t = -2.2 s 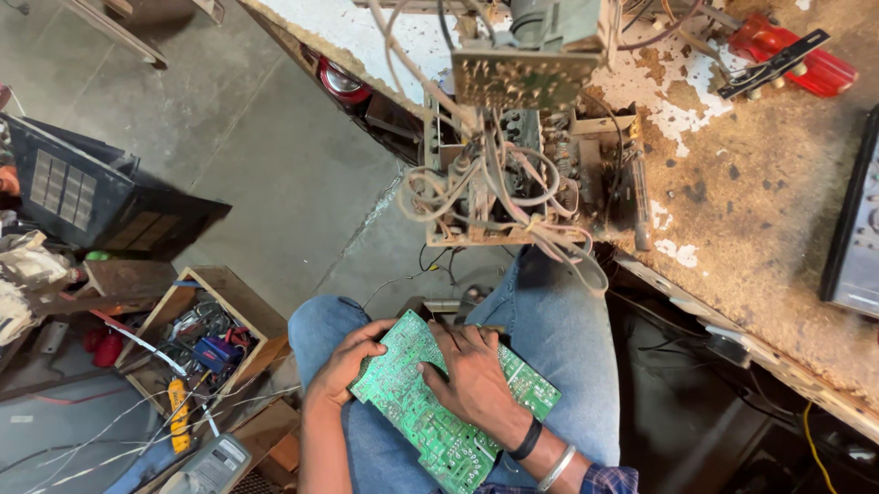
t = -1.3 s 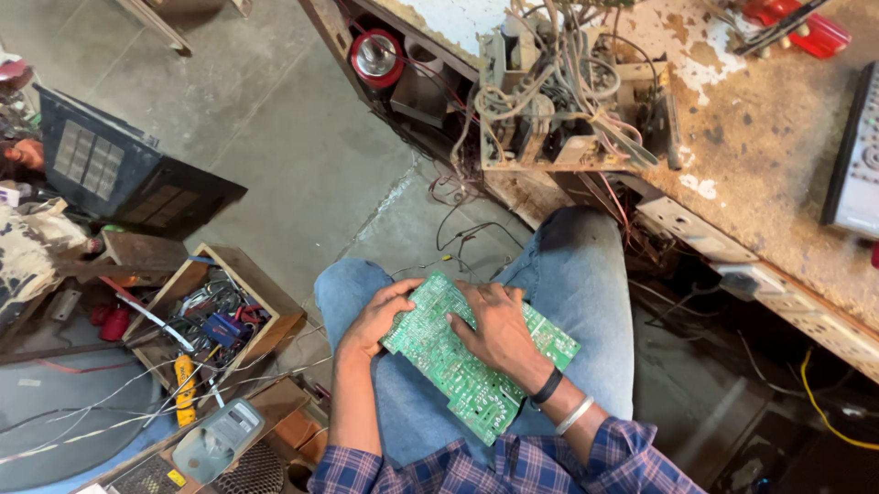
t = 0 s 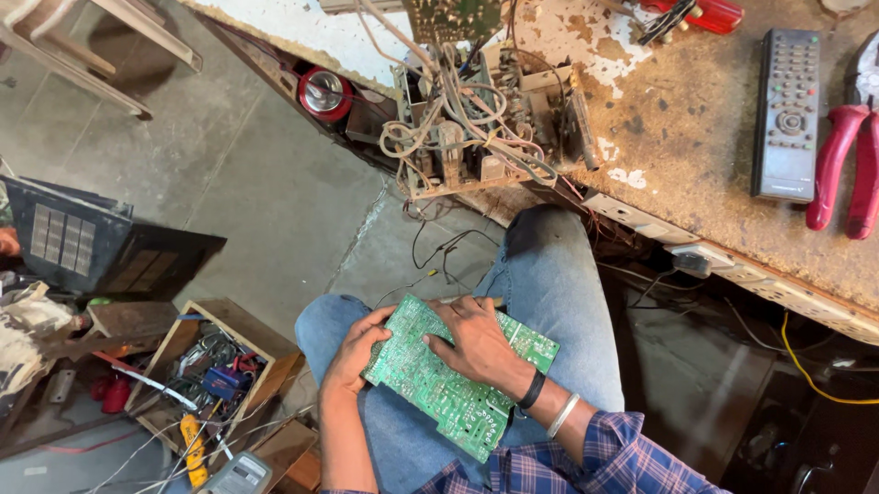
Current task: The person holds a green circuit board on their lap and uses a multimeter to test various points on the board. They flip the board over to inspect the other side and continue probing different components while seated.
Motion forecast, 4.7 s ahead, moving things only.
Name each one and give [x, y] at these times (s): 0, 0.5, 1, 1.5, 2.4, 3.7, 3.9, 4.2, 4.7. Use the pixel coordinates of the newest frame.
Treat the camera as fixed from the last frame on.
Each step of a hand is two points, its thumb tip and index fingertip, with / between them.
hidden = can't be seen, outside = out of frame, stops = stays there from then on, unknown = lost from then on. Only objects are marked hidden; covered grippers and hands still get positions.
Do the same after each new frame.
green circuit board: [456, 379] [459, 378] [455, 378] [454, 376] [456, 384] [463, 465] outside outside [507, 452]
left hand: [389, 331]/[407, 306] [390, 331]/[407, 306] [390, 329]/[406, 305] [390, 329]/[408, 305] [391, 332]/[409, 302] [400, 441]/[427, 397] [383, 474]/[414, 433] outside/[408, 485] [498, 370]/[533, 345]
right hand: [427, 342]/[428, 301] [428, 342]/[429, 300] [426, 342]/[426, 300] [425, 341]/[424, 299] [426, 346]/[428, 306] [463, 441]/[459, 409] [453, 486]/[447, 457] outside [541, 408]/[568, 362]

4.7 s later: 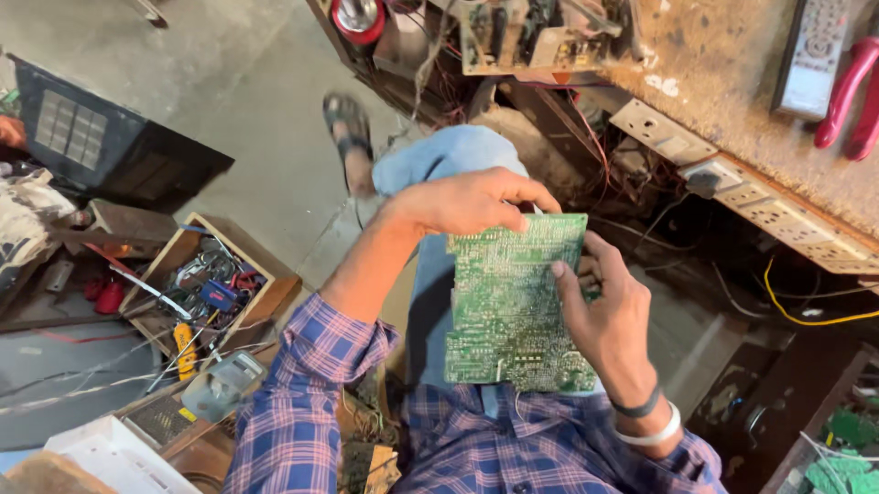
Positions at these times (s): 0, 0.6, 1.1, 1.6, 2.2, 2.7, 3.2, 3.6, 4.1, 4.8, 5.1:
green circuit board: [519, 303] [542, 278] [525, 283] [521, 301] [493, 303] [496, 305] [549, 300] [520, 311] [517, 313] [539, 271] [541, 281]
yellow and black wire lead with orange component: [788, 316] [788, 316] [788, 316] [788, 316] [820, 259] outside outside [811, 316] [829, 298] [847, 284] outside
left hand: [522, 230]/[554, 214] [536, 219]/[561, 212] [512, 215]/[534, 203] [500, 216]/[519, 205] [489, 206]/[504, 203] [491, 212]/[504, 206] [533, 206]/[548, 200] [507, 214]/[523, 207] [506, 215]/[521, 209] [529, 201]/[547, 195] [528, 202]/[546, 197]
right hand: [556, 264]/[586, 226] [574, 258]/[582, 222] [540, 269]/[542, 222] [680, 267]/[704, 243] outside/[868, 325] [851, 262]/outside [836, 289]/[856, 290] [803, 328]/[806, 334] [836, 322]/[837, 316] outside outside

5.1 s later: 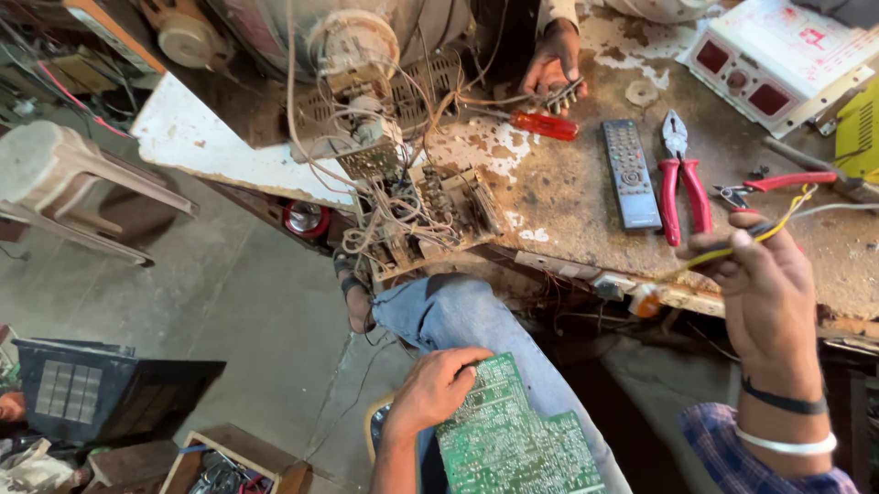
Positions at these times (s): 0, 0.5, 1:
yellow and black wire lead with orange component: [749, 243] [781, 142] [682, 12]
right hand: [737, 241]/[728, 222] [832, 143]/[809, 141] [706, 162]/[653, 156]

